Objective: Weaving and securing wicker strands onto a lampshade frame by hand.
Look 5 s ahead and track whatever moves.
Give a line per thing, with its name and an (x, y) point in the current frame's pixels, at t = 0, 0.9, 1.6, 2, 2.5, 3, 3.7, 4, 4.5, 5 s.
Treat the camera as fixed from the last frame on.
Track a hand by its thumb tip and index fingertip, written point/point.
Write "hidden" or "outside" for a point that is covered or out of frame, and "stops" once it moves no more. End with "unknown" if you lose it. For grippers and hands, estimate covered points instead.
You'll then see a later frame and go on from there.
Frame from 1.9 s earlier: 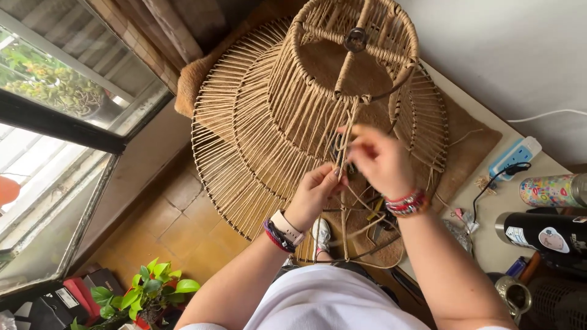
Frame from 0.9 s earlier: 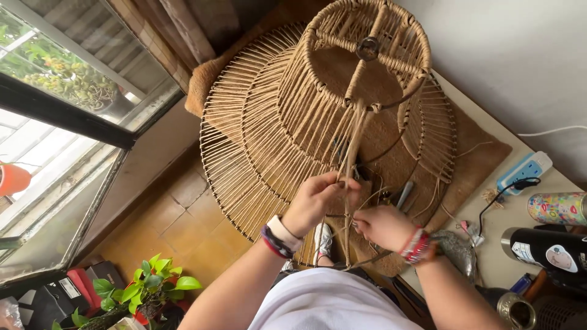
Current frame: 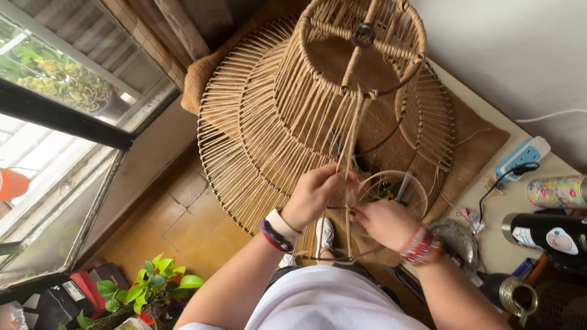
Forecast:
long tan wicker strand: (367, 183) (338, 171) (338, 185) (343, 204) (351, 192) (376, 190) (382, 149) (376, 197) (348, 188) (349, 193)
left hand: (341, 175)/(349, 174) (333, 166)/(338, 182) (323, 205)/(330, 176) (343, 181)/(341, 174) (324, 192)/(331, 179) (335, 160)/(350, 160) (333, 202)/(322, 210) (335, 201)/(326, 202) (335, 205)/(325, 210) (321, 204)/(318, 191)
right hand: (359, 212)/(361, 210) (352, 165)/(348, 156) (338, 155)/(342, 153) (338, 163)/(342, 156) (352, 156)/(342, 148) (371, 205)/(362, 209) (356, 171)/(345, 175) (418, 157)/(401, 158) (374, 169)/(360, 171) (360, 198)/(361, 191)

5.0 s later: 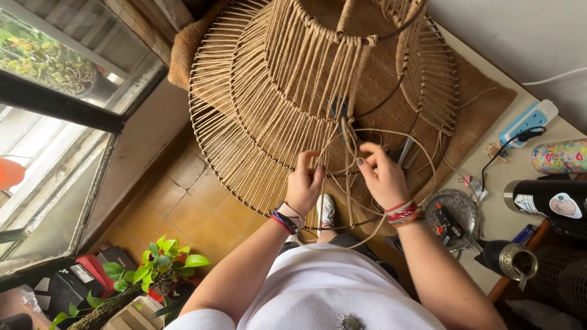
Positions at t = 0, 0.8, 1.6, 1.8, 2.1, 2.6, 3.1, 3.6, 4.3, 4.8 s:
long tan wicker strand: (349, 156) (353, 187) (398, 170) (383, 184) (438, 145) (351, 154) (351, 190) (333, 208) (350, 190) (337, 181)
left hand: (320, 169)/(317, 155) (321, 167)/(321, 173) (316, 166)/(320, 170) (326, 170)/(329, 176) (328, 173)/(326, 172) (341, 195)/(323, 165) (329, 177)/(337, 192) (318, 185)/(328, 190) (329, 186)/(331, 182) (327, 185)/(334, 191)
right hand: (360, 160)/(362, 154) (350, 218)/(364, 216) (416, 202)/(457, 175) (384, 212)/(429, 165) (476, 170)/(467, 158) (369, 143)/(356, 143) (344, 207)/(343, 209) (364, 230)/(361, 233) (360, 200)/(362, 191) (337, 174)/(336, 171)

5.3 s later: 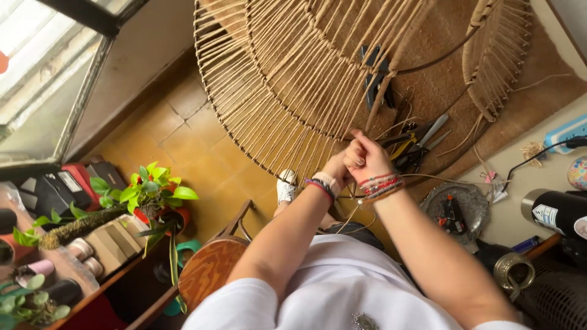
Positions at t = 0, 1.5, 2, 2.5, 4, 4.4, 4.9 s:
long tan wicker strand: (353, 170) (356, 232) (384, 195) (383, 230) (333, 193) (322, 216) (327, 225)
left hand: (354, 153)/(360, 157) (334, 210)/(332, 208) (335, 213)/(329, 216) (335, 217)/(327, 217) (326, 203)/(329, 196) (322, 221)/(329, 227) (327, 238)/(318, 235)
right hand: (355, 137)/(349, 136) (378, 240)/(375, 240) (387, 243)/(380, 240) (410, 211)/(396, 207) (340, 204)/(335, 201) (362, 269)/(356, 267) (347, 247)/(338, 246)

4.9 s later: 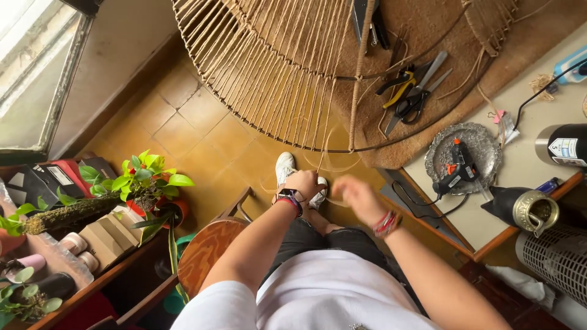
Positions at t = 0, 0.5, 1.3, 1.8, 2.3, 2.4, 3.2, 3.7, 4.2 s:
long tan wicker strand: (326, 170) (323, 167) (328, 161) (328, 131) (341, 74) (346, 69) (336, 104) (349, 119) (355, 120)
left hand: (327, 186)/(317, 185) (330, 187)/(324, 183) (326, 177)/(322, 187) (324, 137)/(322, 130) (337, 81)/(334, 81) (347, 64)/(341, 64) (338, 139)/(334, 143) (342, 129)/(341, 136) (341, 136)/(338, 136)
right hand: (349, 187)/(340, 187) (356, 178)/(348, 192) (359, 188)/(355, 183) (328, 139)/(327, 141) (343, 80)/(339, 80) (346, 76)/(341, 77) (355, 64)/(343, 86) (356, 165)/(353, 171) (357, 159)/(358, 138)

